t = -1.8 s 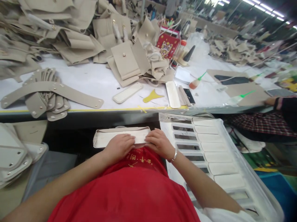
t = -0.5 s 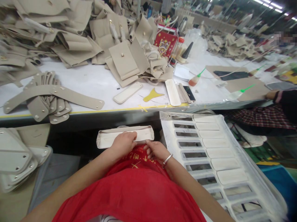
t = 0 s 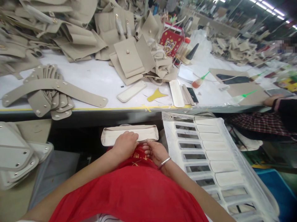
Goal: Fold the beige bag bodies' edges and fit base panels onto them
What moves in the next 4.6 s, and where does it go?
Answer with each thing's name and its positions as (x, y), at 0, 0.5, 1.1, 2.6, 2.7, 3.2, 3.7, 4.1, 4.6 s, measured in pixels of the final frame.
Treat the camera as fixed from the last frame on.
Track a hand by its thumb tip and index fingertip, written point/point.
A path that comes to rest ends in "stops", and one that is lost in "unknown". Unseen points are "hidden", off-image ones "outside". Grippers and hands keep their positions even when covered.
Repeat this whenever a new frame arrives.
beige bag body: (130, 134) (130, 133) (131, 132) (126, 137) (133, 135) (137, 136) (137, 136) (134, 139) (133, 139)
yellow plastic forked tool: (157, 95) (157, 95) (157, 95) (157, 95) (157, 95) (155, 104) (156, 105) (156, 136) (156, 134)
left hand: (137, 142)/(135, 142) (132, 138)/(131, 141) (124, 138)/(121, 141) (117, 140)/(122, 130) (135, 131)/(138, 120) (157, 111)/(153, 108) (166, 110)/(165, 112) (156, 126)/(154, 128) (152, 123)/(151, 122)
right hand: (148, 139)/(144, 144) (139, 139)/(136, 143) (131, 136)/(128, 143) (136, 118)/(133, 124) (155, 98)/(156, 97) (155, 113)/(159, 108) (165, 108)/(165, 107) (167, 131)/(169, 137) (157, 122)/(158, 127)

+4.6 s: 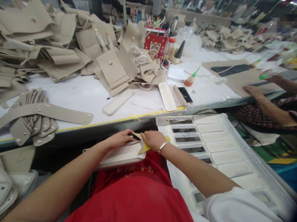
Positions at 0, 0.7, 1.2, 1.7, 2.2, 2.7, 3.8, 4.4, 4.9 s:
beige bag body: (118, 155) (118, 158) (117, 157) (109, 156) (110, 156) (109, 157) (106, 156) (109, 155) (109, 156)
yellow plastic forked tool: (148, 144) (145, 145) (138, 144) (157, 136) (160, 163) (150, 159) (145, 169) (157, 159) (155, 133)
left hand: (135, 137)/(136, 135) (134, 141)/(130, 148) (125, 146)/(128, 143) (137, 167)/(138, 142) (144, 160)/(144, 141) (139, 158)/(143, 137) (142, 147)/(140, 138) (142, 144)/(140, 139) (141, 162)/(140, 141)
right hand: (141, 134)/(146, 138) (135, 139)/(140, 139) (122, 144)/(126, 143) (155, 137)/(160, 139) (157, 163)/(158, 162) (146, 160)/(149, 158) (139, 160)/(141, 162) (151, 162)/(150, 159) (148, 137)/(145, 134)

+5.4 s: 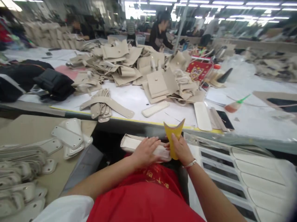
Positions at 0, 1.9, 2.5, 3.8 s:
beige bag body: (139, 147) (148, 147) (147, 146) (144, 147)
yellow plastic forked tool: hidden (133, 132) (137, 138) (141, 133)
left hand: (157, 155)/(157, 140) (122, 136)/(127, 140) (128, 133)/(132, 134) (127, 135)/(131, 133)

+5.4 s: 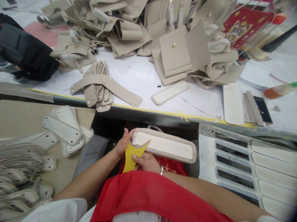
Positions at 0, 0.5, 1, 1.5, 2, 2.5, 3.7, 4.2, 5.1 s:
beige bag body: (163, 146) (167, 146) (161, 147) (161, 149) (161, 147) (161, 149) (164, 137) stops
yellow plastic forked tool: (132, 155) (136, 157) (124, 157) (189, 118) (213, 108) stops
beige studded base panel: (170, 93) (170, 93) (170, 93) (170, 93) (170, 93) (170, 93) (153, 146) (150, 145) (152, 144)
left hand: (126, 128)/(140, 128) (140, 129)/(142, 128) (149, 136)/(147, 133) (125, 130)/(132, 127) (133, 140)/(135, 132) (158, 118)/(160, 106) (143, 145)/(141, 139) (143, 140)/(139, 137) (188, 166)/(193, 148)
right hand: (132, 156)/(128, 159) (135, 155)/(131, 157) (126, 152)/(127, 157) (199, 125)/(195, 129) (202, 133)/(195, 134) (201, 139)/(190, 141) (199, 160)/(200, 165) (193, 154)/(194, 159) (194, 155)/(195, 160)

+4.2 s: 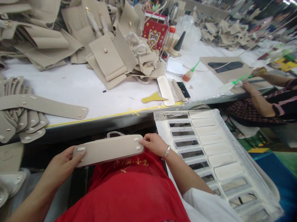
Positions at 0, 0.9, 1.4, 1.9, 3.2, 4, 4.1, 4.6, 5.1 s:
beige bag body: (114, 136) (115, 136) (116, 136) (116, 136) (101, 137) (108, 144) (109, 145) (113, 149) (105, 142)
beige studded base panel: (109, 150) (110, 148) (111, 150) (111, 149) (109, 148) (115, 148) stops
left hand: (87, 150)/(87, 149) (140, 153)/(140, 136) (141, 151)/(141, 137) (141, 151)/(141, 137) (70, 151)/(68, 157) (75, 152)/(72, 158) stops
right hand: (140, 141)/(143, 145) (141, 142)/(145, 145) (141, 142)/(145, 146) (142, 142)/(146, 146) (133, 142)/(141, 142) (79, 168)/(81, 142) (77, 168)/(79, 145) (80, 164)/(80, 146) (79, 165)/(80, 146)

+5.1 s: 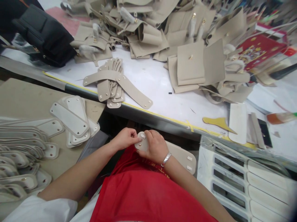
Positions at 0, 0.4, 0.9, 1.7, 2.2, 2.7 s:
beige bag body: (161, 143) (158, 135) (163, 138) (168, 141) (168, 138) (169, 142)
beige studded base panel: (167, 152) (160, 149) (163, 150) (167, 154) (167, 151) (169, 155)
left hand: (141, 140)/(135, 141) (142, 139)/(134, 140) (150, 146)/(153, 133) (158, 164)/(162, 141) (160, 163)/(162, 140) (160, 148)/(160, 140)
right hand: (139, 151)/(144, 135) (154, 161)/(158, 137) (160, 162)/(163, 142) (173, 170)/(176, 147) (173, 158)/(175, 147) (182, 157)/(181, 150)

